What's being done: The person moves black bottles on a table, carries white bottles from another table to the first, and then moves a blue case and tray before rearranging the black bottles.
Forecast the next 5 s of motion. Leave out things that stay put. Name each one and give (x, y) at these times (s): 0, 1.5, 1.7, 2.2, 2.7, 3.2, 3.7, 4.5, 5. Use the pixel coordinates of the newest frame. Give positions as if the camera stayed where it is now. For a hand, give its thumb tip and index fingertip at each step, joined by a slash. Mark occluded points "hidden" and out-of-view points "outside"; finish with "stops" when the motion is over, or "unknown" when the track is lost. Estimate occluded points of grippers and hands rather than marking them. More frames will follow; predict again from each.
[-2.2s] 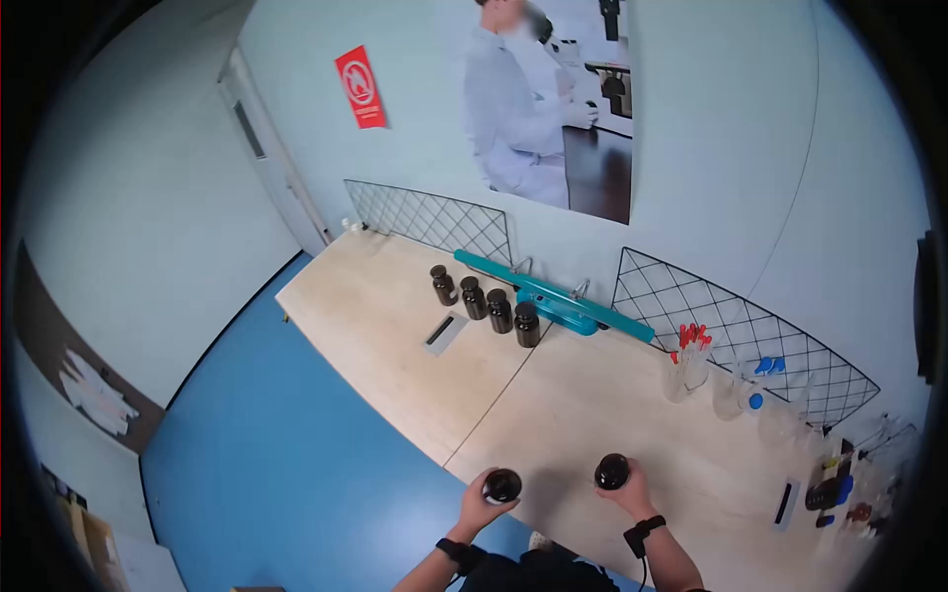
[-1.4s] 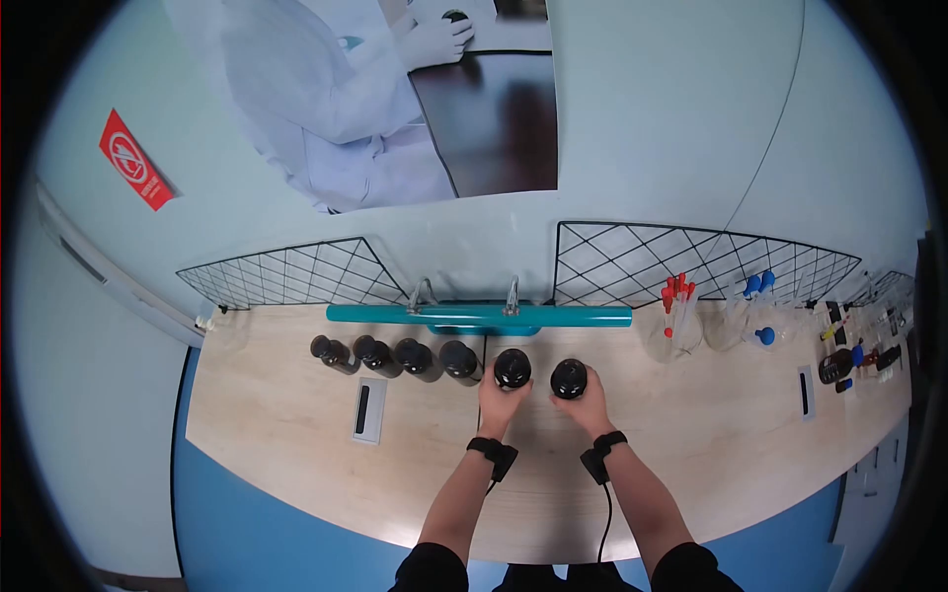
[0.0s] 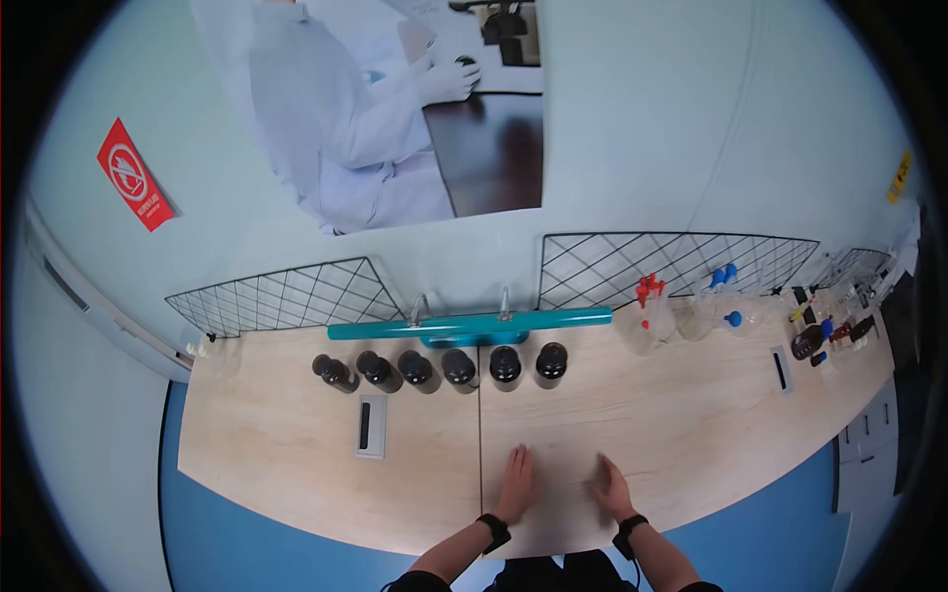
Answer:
dark brown bottle with black cap: hidden (861, 331) (861, 331) (861, 331) (861, 331) (861, 331) (861, 331) (865, 337) (883, 402)
dark brown bottle with black cap: hidden (866, 328) (866, 328) (866, 328) (866, 328) (866, 328) (866, 328) (868, 332) (886, 373)
left hand: (543, 476)/(527, 451) (797, 472)/(792, 448) (818, 461)/(815, 437) (842, 440)/(842, 418) (843, 423)/(843, 401) (841, 426)/(838, 407) (862, 395)/(858, 376) (866, 341)/(860, 334) (882, 402)/(877, 399)
right hand: (593, 487)/(607, 458) (767, 585)/(761, 587) (787, 576)/(783, 581) (815, 567)/(814, 566) (876, 436)/(876, 432) (872, 391)/(872, 385) (870, 354)/(872, 340) (866, 340)/(864, 328) (886, 380)/(881, 374)

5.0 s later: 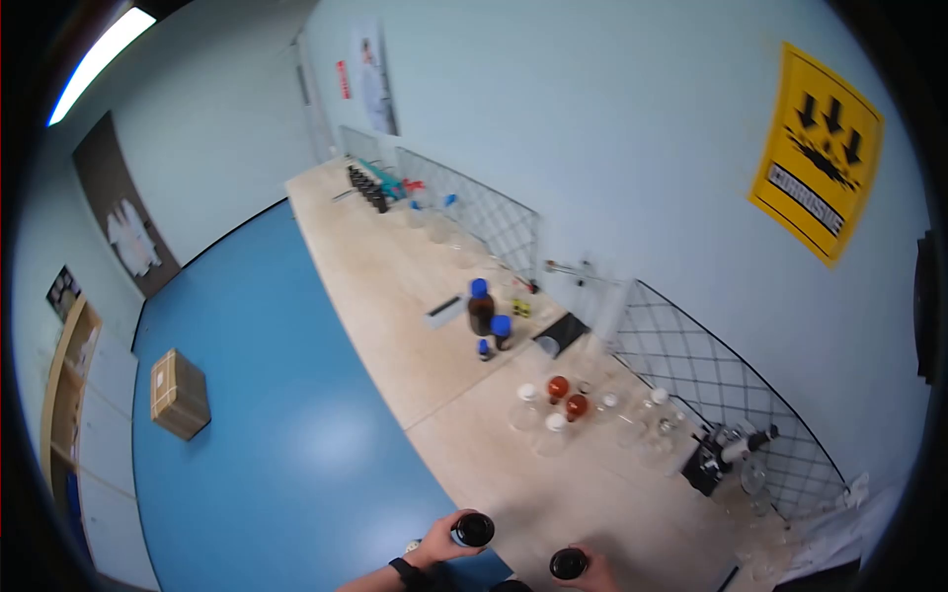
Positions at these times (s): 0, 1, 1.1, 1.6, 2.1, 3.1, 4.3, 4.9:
dark brown bottle with black cap: (471, 531) (245, 433) (240, 405) (221, 338) (231, 273) (280, 223) (263, 212) (298, 176)
dark brown bottle with black cap: (569, 564) (296, 383) (295, 355) (271, 284) (308, 243) (388, 204) stops
left hand: (484, 548)/(480, 516) (257, 441)/(249, 427) (251, 411)/(244, 401) (231, 342)/(226, 341) (237, 280)/(235, 276) (282, 230)/(282, 226) (264, 217)/(266, 214) (299, 182)/(303, 176)
right hand: (558, 577)/(565, 554) (294, 398)/(305, 376) (291, 370)/(305, 352) (267, 295)/(279, 283) (302, 251)/(316, 246) (385, 209)/(397, 206) (312, 221)/(324, 215) (305, 225)/(327, 217)

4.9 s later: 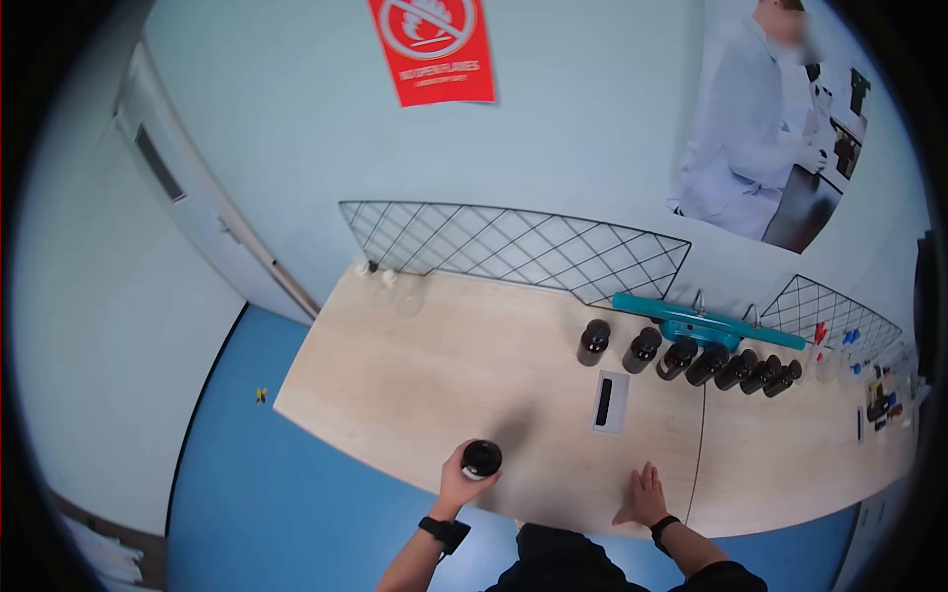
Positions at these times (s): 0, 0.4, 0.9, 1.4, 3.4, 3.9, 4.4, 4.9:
dark brown bottle with black cap: (480, 460) (523, 350) (550, 326) (551, 329) hidden hidden hidden hidden
left hand: (500, 472)/(480, 443) (536, 369)/(521, 344) (558, 345)/(547, 324) (556, 357)/(544, 323) unknown

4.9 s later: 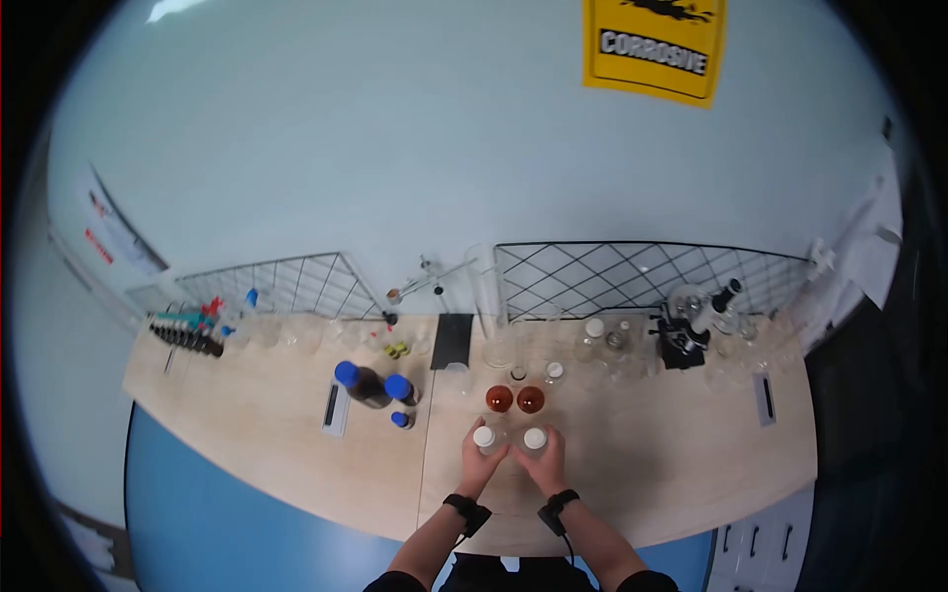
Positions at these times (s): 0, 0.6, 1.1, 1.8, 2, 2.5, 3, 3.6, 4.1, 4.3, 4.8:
clear flask with white cap: (487, 443) (436, 501) outside outside (198, 573) (163, 554) (125, 493) (112, 448) (111, 413) (111, 386) (133, 333)
clear flask with white cap: (533, 444) (549, 474) (398, 567) (239, 547) (210, 514) (164, 486) (140, 442) (123, 403) (124, 394) (124, 381) (139, 338)
left hand: (507, 444)/(484, 420) (451, 490)/(446, 486) outside outside (197, 566)/(198, 567) (163, 549)/(163, 550) (125, 488)/(126, 490) (113, 444)/(114, 446) (113, 410)/(114, 411) (114, 384)/(115, 383) (135, 333)/(138, 332)
right hand: (518, 450)/(544, 426) (533, 482)/(535, 476) (390, 565)/(396, 557) (241, 550)/(242, 544) (210, 515)/(212, 511) (165, 491)/(167, 486) (140, 444)/(143, 441) (123, 404)/(126, 402) (125, 393)/(128, 392) (125, 379)/(128, 379) (139, 339)/(143, 337)

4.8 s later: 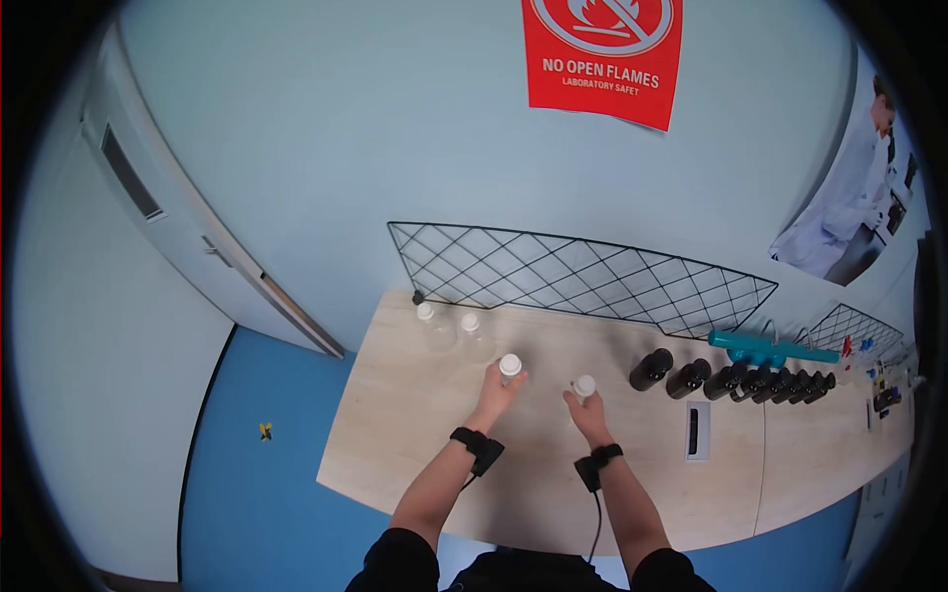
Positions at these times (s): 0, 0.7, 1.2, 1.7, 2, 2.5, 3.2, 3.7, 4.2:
clear flask with white cap: (511, 373) (522, 342) stops
clear flask with white cap: (581, 394) (577, 351) (572, 350) stops
left hand: (527, 375)/(516, 367) (533, 344)/(525, 337) (535, 346)/(522, 331) (490, 433)/(486, 411) (431, 496)/(428, 469) (393, 505)/(374, 469) (385, 513)/(369, 467) stops
right hand: (567, 393)/(574, 387) (567, 353)/(572, 348) (561, 360)/(574, 342) (563, 386)/(587, 369) (569, 463)/(578, 442) (589, 532)/(614, 518) (589, 527)/(615, 518) unknown

